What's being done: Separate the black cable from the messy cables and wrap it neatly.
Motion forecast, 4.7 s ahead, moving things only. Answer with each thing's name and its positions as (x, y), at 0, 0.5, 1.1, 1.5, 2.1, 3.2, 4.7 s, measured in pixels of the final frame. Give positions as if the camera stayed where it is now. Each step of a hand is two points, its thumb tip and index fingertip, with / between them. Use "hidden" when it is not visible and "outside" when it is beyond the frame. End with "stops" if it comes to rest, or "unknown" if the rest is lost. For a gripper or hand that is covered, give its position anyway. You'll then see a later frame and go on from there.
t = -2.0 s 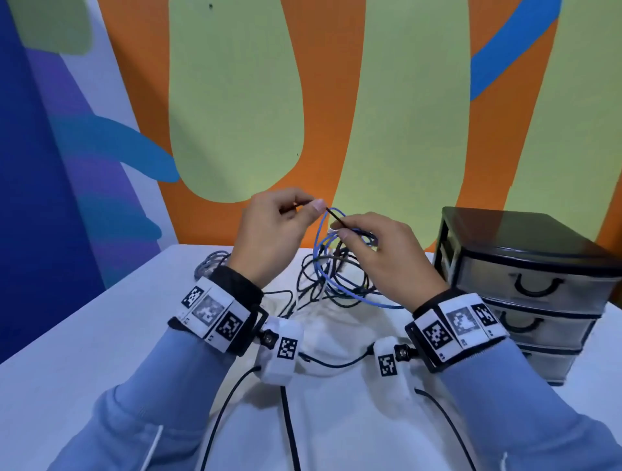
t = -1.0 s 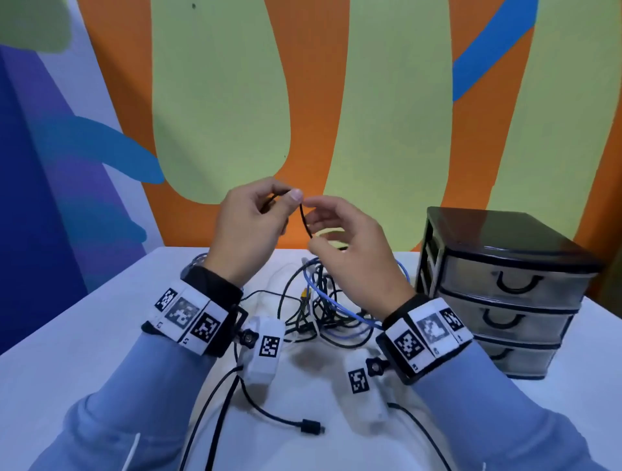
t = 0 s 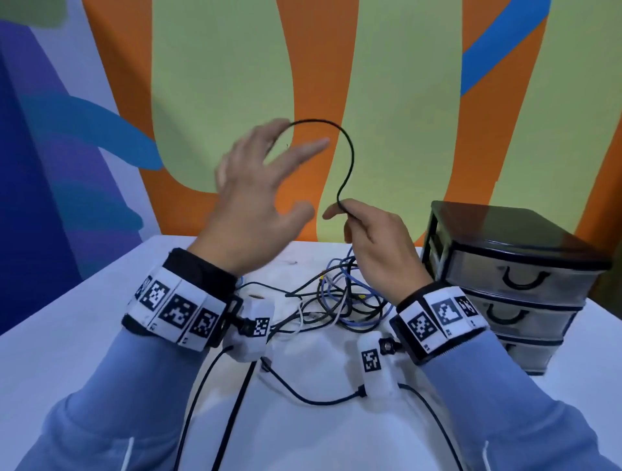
thin black USB cable: (347, 138) (321, 186) (281, 207) (298, 235) (313, 216) (324, 203) (338, 196)
tangle of blue, black and white cables: (340, 294) (335, 296) (332, 282) (331, 286) (317, 269) (320, 258) (328, 254)
left hand: (308, 202)/(326, 147) (295, 157)/(288, 175) (219, 172)/(235, 174) (257, 200)/(277, 177) (304, 210)/(308, 219) (315, 223)/(316, 223) (339, 256)/(327, 254)
right hand: (358, 218)/(327, 215) (325, 238)/(325, 234) (319, 233)/(354, 242) (328, 239)/(328, 243) (328, 235)/(321, 244) (351, 213)/(351, 215) (365, 199)/(363, 199)

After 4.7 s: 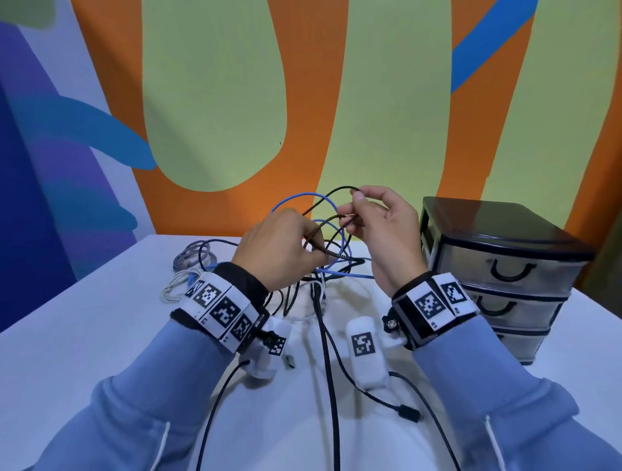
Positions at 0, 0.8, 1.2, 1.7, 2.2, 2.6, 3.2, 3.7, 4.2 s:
thin black USB cable: (330, 193) (308, 188) (282, 186) (284, 187) (302, 179) (303, 195) (294, 219) (309, 210) (284, 218)
tangle of blue, black and white cables: (321, 251) (305, 237) (286, 243) (285, 248) (290, 242) (310, 243) (303, 260) (311, 266) (314, 267)
left hand: (332, 252)/(320, 250) (299, 189)/(289, 211) (271, 188)/(269, 211) (275, 194)/(274, 209) (292, 186)/(288, 197) (300, 219)/(293, 211) (306, 224)/(293, 232) (301, 205)/(295, 212) (275, 197)/(264, 214)
right hand: (357, 196)/(355, 195) (300, 258)/(338, 232) (304, 258)/(341, 257) (289, 259)/(328, 252) (275, 273)/(272, 281) (357, 221)/(349, 216) (352, 225)/(343, 180) (331, 235)/(329, 233) (351, 245)/(314, 201)

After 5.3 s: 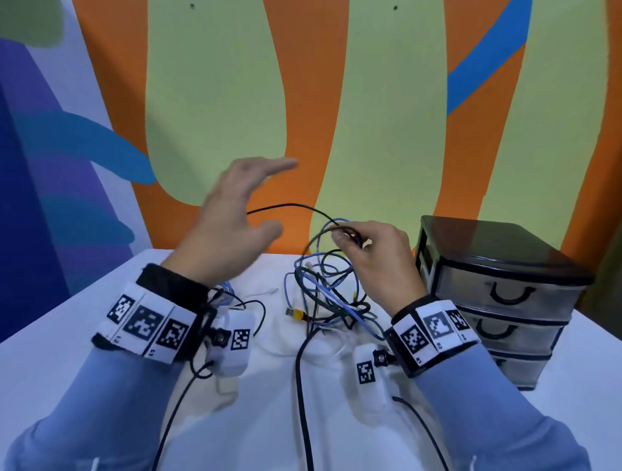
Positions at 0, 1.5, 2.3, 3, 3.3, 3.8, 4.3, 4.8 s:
thin black USB cable: (290, 205) (308, 224) (303, 237) (319, 211) (326, 209) (327, 222) (318, 253) (275, 181)
tangle of blue, black and white cables: (328, 286) (314, 280) (307, 288) (305, 290) (299, 285) (300, 287) (294, 314) (306, 321)
left hand: (276, 224)/(299, 170) (305, 227)/(300, 232) (315, 250)/(295, 248) (323, 275)/(311, 282) (319, 272)/(305, 281) (309, 256)/(298, 263) (305, 250)/(291, 261) (227, 150)/(230, 162)
right hand: (337, 230)/(330, 234) (336, 228)/(344, 193) (326, 254)/(322, 264) (331, 229)/(332, 228) (345, 222)/(342, 224) (356, 222)/(350, 220) (292, 284)/(283, 244) (353, 248)/(334, 253)

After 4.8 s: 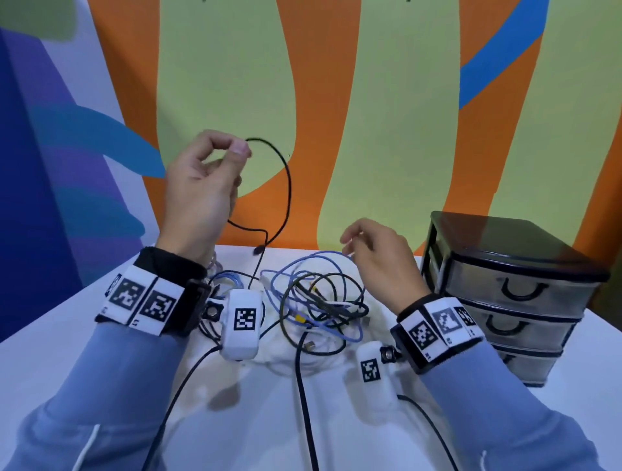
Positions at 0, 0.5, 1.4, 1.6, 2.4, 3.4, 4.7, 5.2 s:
thin black USB cable: (287, 175) (312, 197) (367, 233) (366, 240) (356, 233) (352, 231) (332, 244) (392, 187)
left hand: (240, 143)/(243, 155) (307, 207)/(306, 181) (337, 234)/(343, 227) (348, 251)/(353, 229) (315, 205)/(308, 223) (339, 227)/(331, 229) (287, 166)/(272, 196) (368, 257)/(357, 265)
right hand: (362, 242)/(343, 247) (338, 182)/(355, 224) (389, 170)/(359, 160) (375, 173)/(356, 161) (351, 191)/(351, 215) (344, 199)/(322, 203) (332, 208)/(330, 230) (376, 189)/(372, 168)

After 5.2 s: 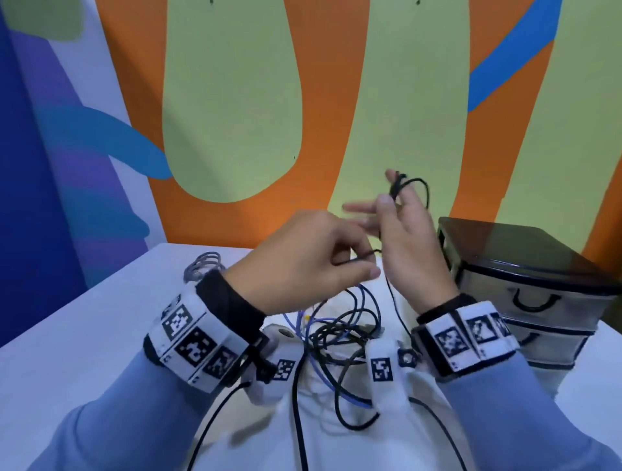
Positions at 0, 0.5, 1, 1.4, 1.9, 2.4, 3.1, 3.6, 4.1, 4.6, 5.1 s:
thin black USB cable: (400, 194) (344, 236) (343, 226) (364, 215) (385, 214) (334, 249) (345, 234) (345, 231) (354, 236) (360, 233) (354, 230)
left hand: (375, 266)/(364, 273) (339, 184)/(339, 210) (349, 206)/(338, 221) (316, 203)/(313, 227) (364, 258)/(362, 264) (357, 215)/(356, 220) (329, 188)/(330, 208) (330, 218)/(343, 214) (349, 237)/(342, 199) (335, 241)/(345, 216) (333, 226)/(341, 218)
right hand: (384, 196)/(379, 174) (362, 196)/(372, 226) (363, 189)/(370, 227) (397, 178)/(390, 196) (397, 181)/(373, 171) (350, 207)/(375, 234) (364, 194)/(366, 220) (369, 194)/(367, 220) (369, 196)/(351, 217) (375, 197)/(368, 195) (386, 191)/(362, 194)

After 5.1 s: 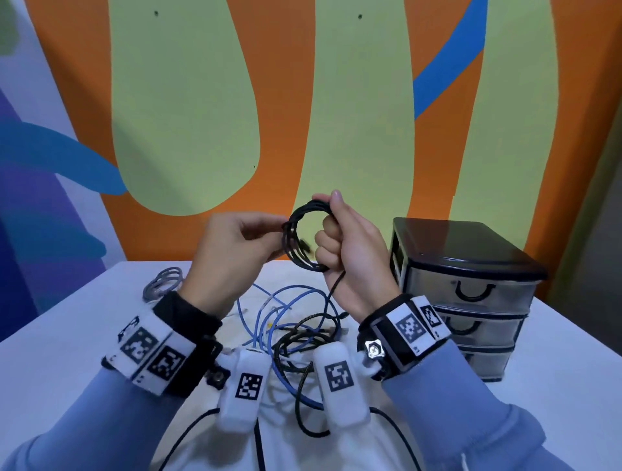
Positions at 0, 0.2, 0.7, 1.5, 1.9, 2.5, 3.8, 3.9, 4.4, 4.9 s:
thin black USB cable: (308, 236) (313, 232) (311, 241) (333, 200) (325, 210) (314, 225) (279, 247) (276, 246) (290, 241) (301, 240)
tangle of blue, black and white cables: (297, 348) (297, 348) (297, 348) (297, 348) (274, 339) (256, 365) (267, 386) stops
left hand: (287, 233)/(295, 226) (285, 231)/(299, 214) (308, 236)/(305, 207) (285, 232)/(288, 237) (272, 216)/(282, 204) (249, 227)/(259, 211) (280, 236)/(281, 219) (274, 234)/(281, 217) (275, 222)/(251, 179) (246, 203)/(254, 200)
right hand: (335, 197)/(314, 201) (342, 196)/(319, 202) (337, 196)/(323, 224) (370, 179)/(346, 178) (360, 187)/(337, 187) (348, 195)/(328, 201) (296, 214)/(282, 231) (296, 215)/(278, 229) (307, 214)/(299, 212) (323, 213)/(311, 212)

